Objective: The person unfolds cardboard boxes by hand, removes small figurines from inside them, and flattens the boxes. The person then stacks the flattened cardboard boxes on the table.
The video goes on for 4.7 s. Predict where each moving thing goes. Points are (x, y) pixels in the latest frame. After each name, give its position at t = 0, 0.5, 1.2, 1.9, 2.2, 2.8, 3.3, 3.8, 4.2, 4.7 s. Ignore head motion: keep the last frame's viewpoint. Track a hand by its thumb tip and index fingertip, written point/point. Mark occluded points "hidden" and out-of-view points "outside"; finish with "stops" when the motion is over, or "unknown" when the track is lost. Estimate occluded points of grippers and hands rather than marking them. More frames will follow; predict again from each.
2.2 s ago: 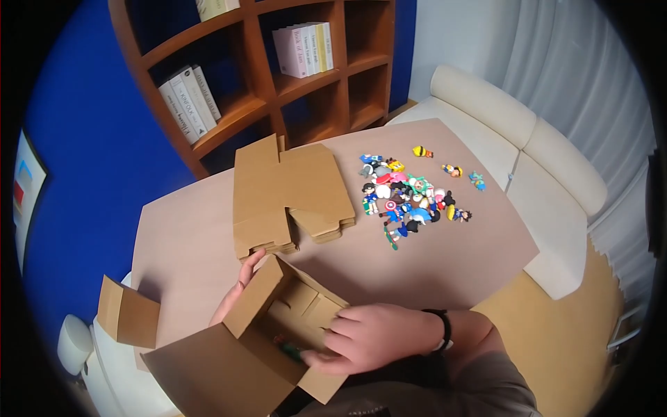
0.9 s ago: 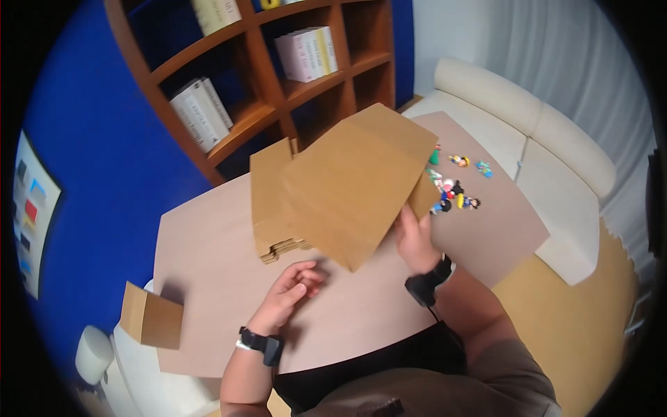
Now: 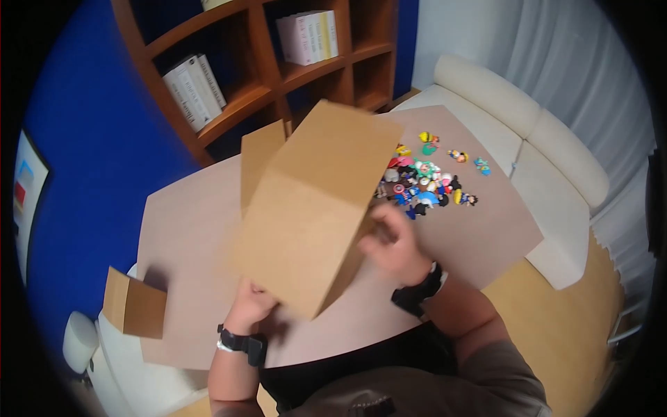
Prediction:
brown cardboard box with loose flaps: (307, 224) (295, 222) (301, 224) (298, 234) (307, 221) (301, 219) (303, 232) (327, 301) (314, 302) (316, 290)
left hand: (287, 284)/(265, 245) (273, 263)/(223, 235) (261, 271)/(246, 246) (292, 260)/(281, 231) (295, 276)/(285, 247) (243, 252)/(249, 239) (238, 256)/(245, 240) (255, 269)/(278, 256) (268, 271)/(292, 258) (255, 262)/(281, 249)
right hand: (356, 242)/(365, 222) (361, 232)/(364, 214) (369, 215)/(372, 205) (351, 248)/(365, 219) (360, 237)/(376, 208) (373, 194)/(370, 176) (378, 192)/(354, 192) (362, 209)/(338, 218) (346, 235)/(324, 250) (346, 231)/(325, 245)

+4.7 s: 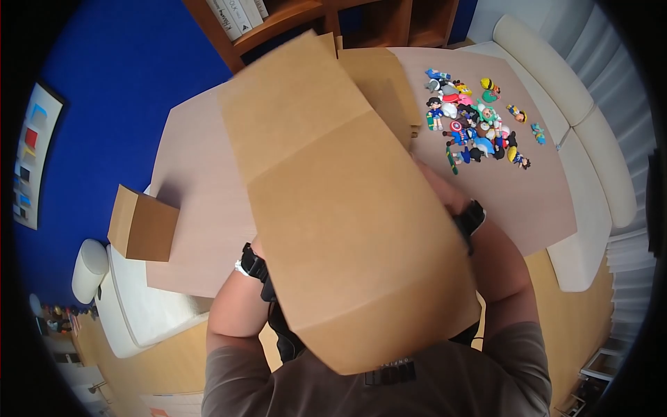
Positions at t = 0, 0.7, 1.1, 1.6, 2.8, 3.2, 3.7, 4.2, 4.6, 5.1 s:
brown cardboard box with loose flaps: (354, 219) (359, 154) (344, 108) (333, 87) (330, 86) (335, 88) (340, 89) stops
left hand: (289, 175)/(321, 165) (263, 167)/(294, 161) (270, 133)/(267, 125) (288, 130)/(277, 113) (274, 119)/(270, 107) (287, 127)/(280, 106) (290, 127)/(276, 105) (289, 129)/(274, 110) (289, 127)/(278, 106) (291, 128)/(285, 107)
right hand: (400, 157)/(372, 168) (432, 126)/(432, 103) (409, 140)/(432, 107) (396, 158)/(407, 121) (404, 151)/(408, 118) (401, 150)/(408, 113) (403, 151)/(410, 118) (409, 147)/(413, 122) (407, 143)/(410, 113) (409, 141)/(413, 111)

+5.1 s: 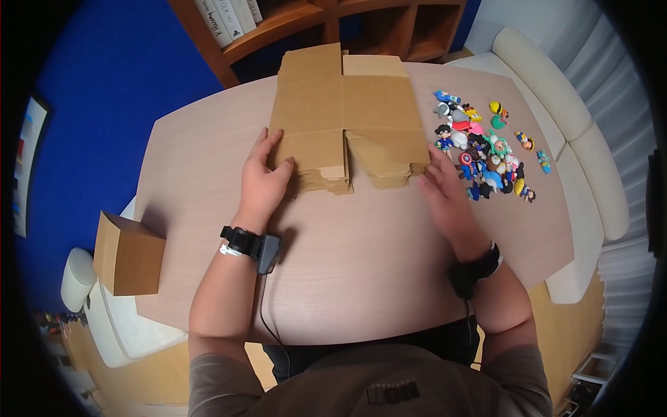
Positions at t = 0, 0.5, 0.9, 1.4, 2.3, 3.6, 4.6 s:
left hand: (287, 157)/(280, 132) (289, 158)/(292, 140) (299, 164)/(300, 160) (319, 182)/(305, 150) (311, 177)/(309, 149) (276, 147)/(264, 131) (283, 156)/(273, 128)
right hand: (419, 179)/(424, 144) (418, 184)/(421, 153) (409, 199)/(413, 156) (409, 199)/(416, 154) (415, 190)/(432, 150) (426, 175)/(431, 144) (425, 177)/(439, 137)

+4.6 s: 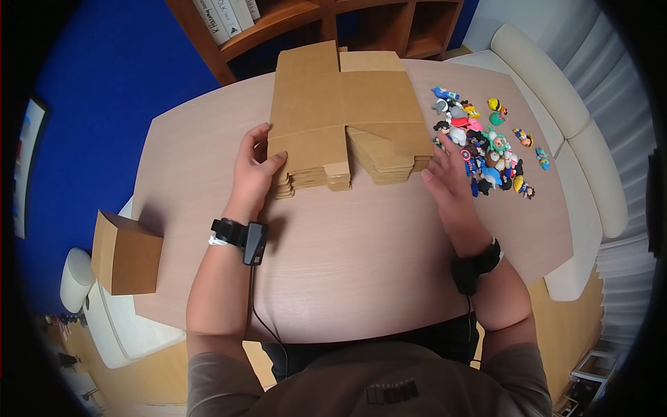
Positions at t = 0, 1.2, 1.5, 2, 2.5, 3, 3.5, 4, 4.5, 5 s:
left hand: (281, 153)/(270, 125) (274, 146)/(268, 125) (272, 146)/(268, 125) (266, 145)/(267, 130) (276, 150)/(272, 132) (271, 147)/(270, 133) (261, 145)/(264, 133) (263, 145)/(263, 134) (265, 143)/(270, 141) (269, 145)/(270, 143)
right hand: (424, 173)/(438, 133) (435, 168)/(436, 145) (435, 169)/(435, 145) (429, 173)/(439, 144) (427, 177)/(431, 149) (429, 176)/(436, 148) (428, 179)/(436, 149) (427, 172)/(433, 147) (425, 173)/(428, 147) (423, 174)/(425, 146)

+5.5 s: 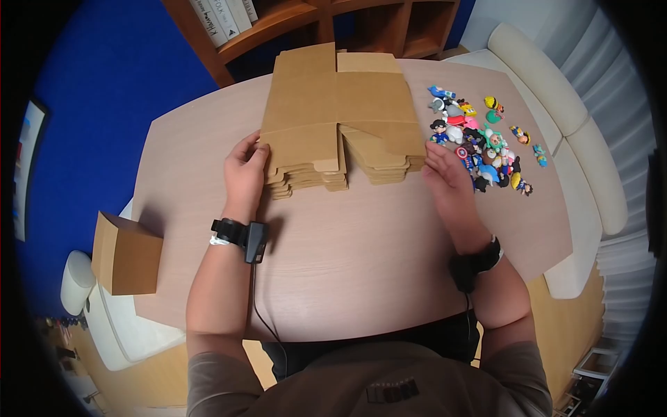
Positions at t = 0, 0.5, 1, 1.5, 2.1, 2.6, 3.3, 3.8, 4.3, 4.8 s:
closed brown cardboard box: (126, 254) (126, 254) (126, 254) (126, 254) (126, 254) (126, 254) (130, 260) (128, 251) (239, 277) (344, 286)
left hand: (263, 146)/(262, 134) (268, 148)/(267, 139) (271, 147)/(266, 138) (273, 148)/(268, 137) (275, 148)/(269, 137) (267, 147)/(264, 138) (130, 247)/(116, 238) (101, 239)/(94, 232) (197, 290)/(189, 246) (291, 267)/(297, 218)
right hand: (424, 170)/(427, 142) (418, 174)/(422, 143) (416, 176)/(421, 144) (415, 176)/(418, 141) (413, 179)/(420, 150) (411, 179)/(419, 147) (417, 186)/(421, 178) (413, 188)/(416, 185) (381, 256)/(374, 227) (419, 269)/(392, 195)

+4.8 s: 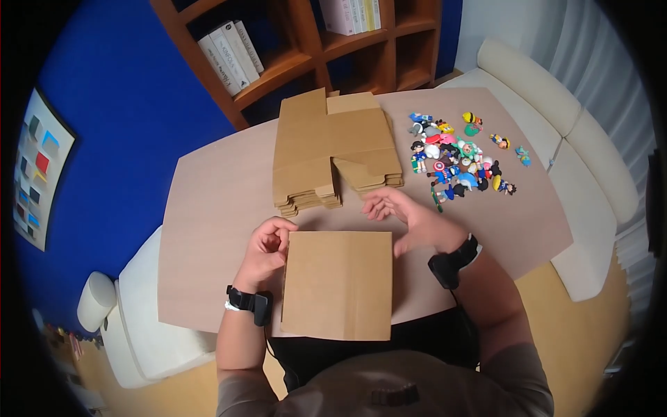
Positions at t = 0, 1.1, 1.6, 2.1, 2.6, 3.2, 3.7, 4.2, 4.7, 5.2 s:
closed brown cardboard box: (338, 284) (331, 279) (330, 279) (331, 279) (332, 282) (332, 280) (319, 273) (313, 275) (334, 255) (338, 252)
left hand: (288, 257)/(296, 224) (272, 252)/(283, 231) (274, 248)/(281, 239) (273, 252)/(280, 235) (271, 251)/(281, 240) (268, 251)/(272, 245) (276, 268)/(280, 228) (273, 251)/(268, 217) (269, 261)/(277, 231) (279, 283)/(277, 259)
right hand: (388, 255)/(365, 201) (365, 250)/(356, 223) (368, 254)/(356, 228) (365, 244)/(357, 232) (370, 243)/(350, 232) (367, 243)/(350, 232) (364, 240)/(361, 217) (369, 318)/(352, 264) (391, 254)/(382, 250) (396, 235)/(377, 237)

